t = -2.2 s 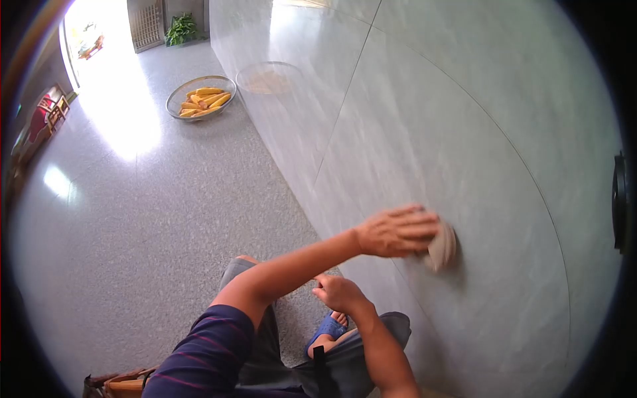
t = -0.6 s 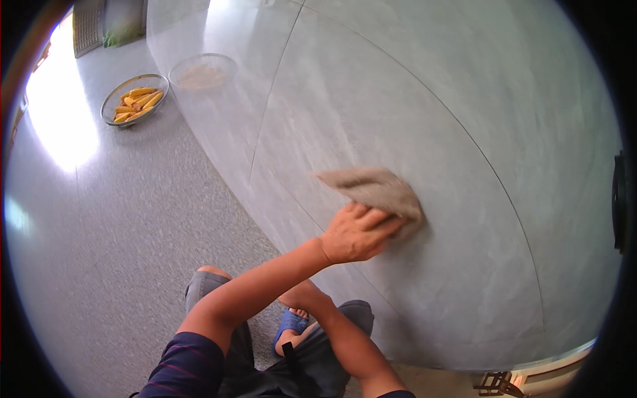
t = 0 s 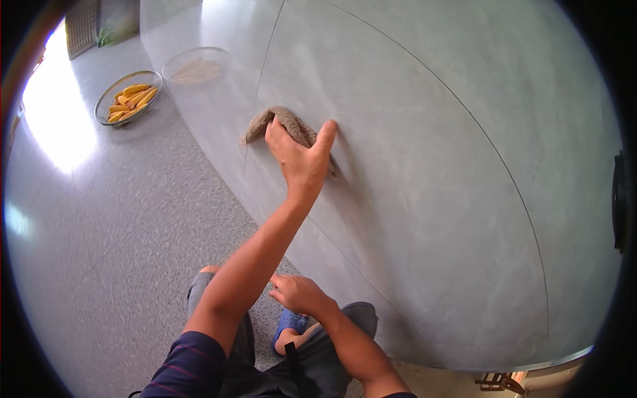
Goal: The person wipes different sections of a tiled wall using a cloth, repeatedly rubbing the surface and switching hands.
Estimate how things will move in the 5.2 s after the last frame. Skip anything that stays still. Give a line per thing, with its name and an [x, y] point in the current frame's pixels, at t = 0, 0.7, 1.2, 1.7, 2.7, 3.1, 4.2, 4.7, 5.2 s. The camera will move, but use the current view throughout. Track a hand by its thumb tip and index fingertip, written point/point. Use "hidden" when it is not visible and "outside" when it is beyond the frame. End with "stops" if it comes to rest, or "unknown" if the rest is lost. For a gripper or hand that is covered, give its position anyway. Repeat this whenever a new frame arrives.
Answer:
brown cleaning cloth: [286, 126] [289, 123] [406, 191] [271, 141] [387, 146] [417, 246] [362, 212] [296, 208] [341, 201]
left hand: [328, 125]/[279, 117] [328, 134]/[280, 115] [400, 254]/[418, 239] [272, 131]/[264, 125] [406, 204]/[413, 175] [409, 272]/[431, 252] [372, 251]/[380, 229] [300, 199]/[281, 202] [364, 230]/[342, 193]
right hand: [271, 293]/[268, 278] [269, 292]/[266, 278] [272, 290]/[266, 275] [274, 291]/[272, 278] [280, 296]/[280, 288] [281, 297]/[277, 286] [291, 294]/[293, 286] [285, 295]/[285, 285] [278, 293]/[278, 281]

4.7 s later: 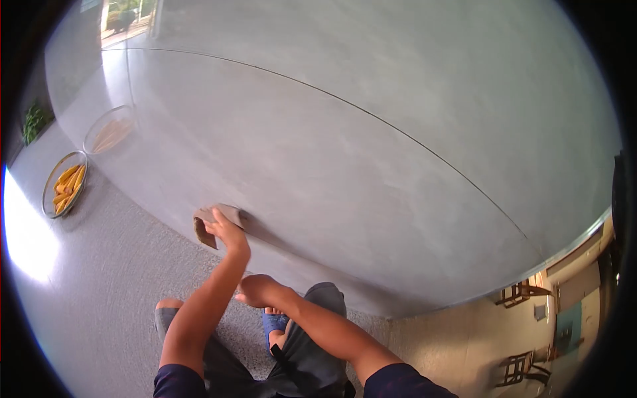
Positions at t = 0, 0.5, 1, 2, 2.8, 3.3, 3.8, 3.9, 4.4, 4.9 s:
brown cleaning cloth: [217, 219] [237, 196] [269, 195] [277, 247] [250, 244] [250, 227] [250, 247] [248, 246] [250, 249] [260, 246]
left hand: [214, 210]/[205, 219] [269, 212]/[235, 188] [307, 229]/[292, 205] [263, 231]/[277, 233] [232, 229]/[241, 229] [292, 287]/[295, 263] [314, 340]/[325, 321] [318, 351]/[338, 329] [323, 361]/[336, 337] [309, 382]/[318, 378]
right hand: [239, 299]/[237, 290] [231, 300]/[229, 289] [233, 299]/[230, 294] [242, 298]/[234, 291] [262, 239]/[254, 227] [267, 233]/[255, 229] [262, 229]/[243, 231] [262, 227]/[243, 227] [265, 227]/[247, 228] [279, 229]/[260, 230]

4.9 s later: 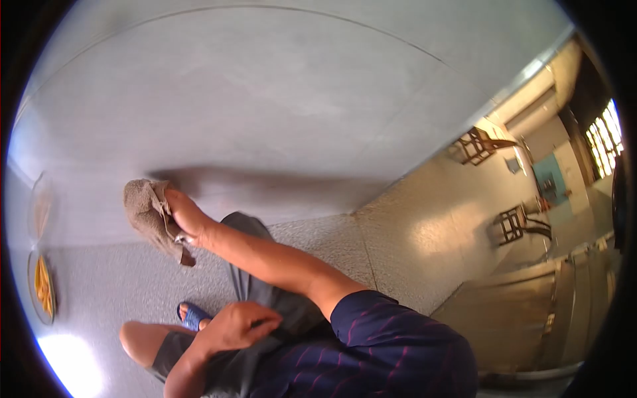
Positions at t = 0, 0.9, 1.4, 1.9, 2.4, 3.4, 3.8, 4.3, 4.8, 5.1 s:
brown cleaning cloth: [152, 214] [316, 103] [297, 168] [386, 148] [262, 203] [254, 216] [283, 186] [198, 43] [395, 29] outside
left hand: [270, 327]/[277, 319] [176, 302]/[171, 287] [176, 303]/[170, 287] [172, 308]/[165, 293] [173, 304]/[166, 289] [171, 308]/[163, 292] [174, 309]/[166, 293] stops
right hand: [159, 187]/[145, 199] [299, 138]/[299, 109] [274, 188]/[274, 166] [370, 152]/[401, 145] [292, 198]/[287, 190] [295, 198]/[284, 194] [315, 173]/[299, 163] [183, 99]/[185, 43] [394, 29]/[429, 3] outside

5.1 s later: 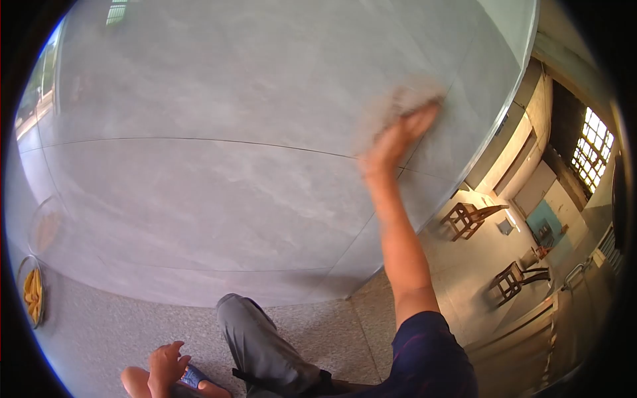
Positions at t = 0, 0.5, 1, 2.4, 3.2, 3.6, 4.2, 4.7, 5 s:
brown cleaning cloth: [398, 111] [347, 107] [356, 5] [148, 89] [144, 236] [86, 189] [148, 293] [155, 325] [138, 311]
left hand: [186, 360]/[180, 346] [188, 351]/[181, 337] [189, 356]/[182, 342] [191, 357]/[183, 345] [187, 359]/[178, 348] [188, 358]/[179, 348] [154, 334]/[136, 311] [137, 323]/[134, 319] [135, 314]/[126, 302]
right hand: [386, 111]/[420, 96] [349, 123]/[356, 95] [363, 9]/outside [170, 92]/[164, 66] [153, 225]/[144, 220] [108, 188]/[99, 181] [163, 292]/[149, 290] [159, 310]/[151, 309] [167, 291]/[154, 300]

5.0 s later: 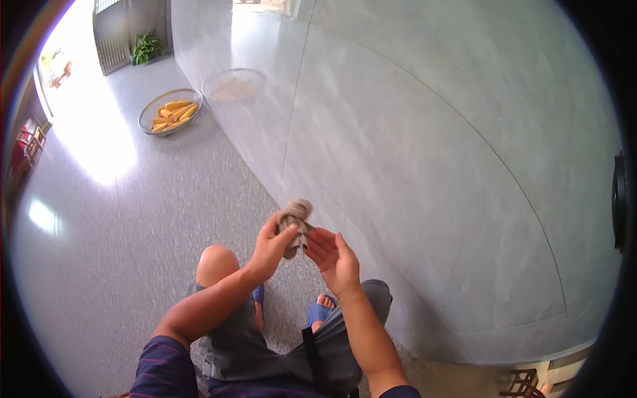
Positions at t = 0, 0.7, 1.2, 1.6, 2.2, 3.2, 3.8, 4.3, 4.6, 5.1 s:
brown cleaning cloth: [296, 225] [298, 147] [288, 122] [292, 178] [292, 193] [406, 199] [423, 185] [317, 129] [351, 153] [374, 174]
left hand: [292, 224]/[291, 208] [306, 149]/[298, 144] [291, 127]/[290, 126] [292, 173]/[294, 182] [293, 188]/[294, 197] [386, 198]/[398, 182] [402, 195]/[415, 179] [324, 143]/[313, 128] [364, 172]/[359, 152] [366, 177]/[364, 153]
right hand: [340, 236]/[319, 230] [328, 242]/[321, 236] [334, 232]/[327, 227] [335, 230]/[329, 224] [333, 230]/[326, 224] [336, 226]/[331, 223] [328, 227]/[321, 225] [326, 231]/[318, 227] [323, 231]/[316, 229] [321, 231]/[315, 227]

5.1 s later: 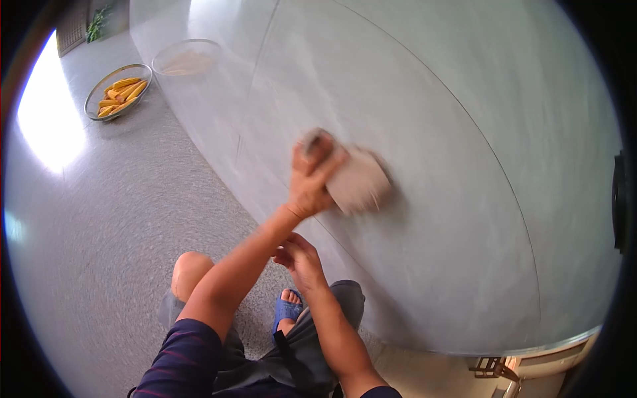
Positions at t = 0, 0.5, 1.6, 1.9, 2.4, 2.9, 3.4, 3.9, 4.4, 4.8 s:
brown cleaning cloth: [350, 177] [303, 160] [278, 168] [292, 196] [285, 191] [452, 227] [290, 37] [482, 195] [281, 143] [368, 269]
left hand: [340, 179]/[340, 153] [320, 177]/[300, 164] [298, 170]/[283, 166] [311, 197]/[308, 208] [307, 190]/[309, 190] [423, 228]/[461, 211] [321, 52]/[299, 33] [450, 176]/[496, 169] [302, 152]/[292, 140] [351, 263]/[370, 264]
right hand: [286, 239]/[278, 233] [280, 246]/[274, 242] [261, 256]/[257, 249] [256, 279]/[255, 269] [255, 286]/[251, 276] [252, 277]/[249, 264] [247, 280]/[243, 266] [250, 279]/[247, 265] [249, 284]/[247, 272] [248, 276]/[244, 272]

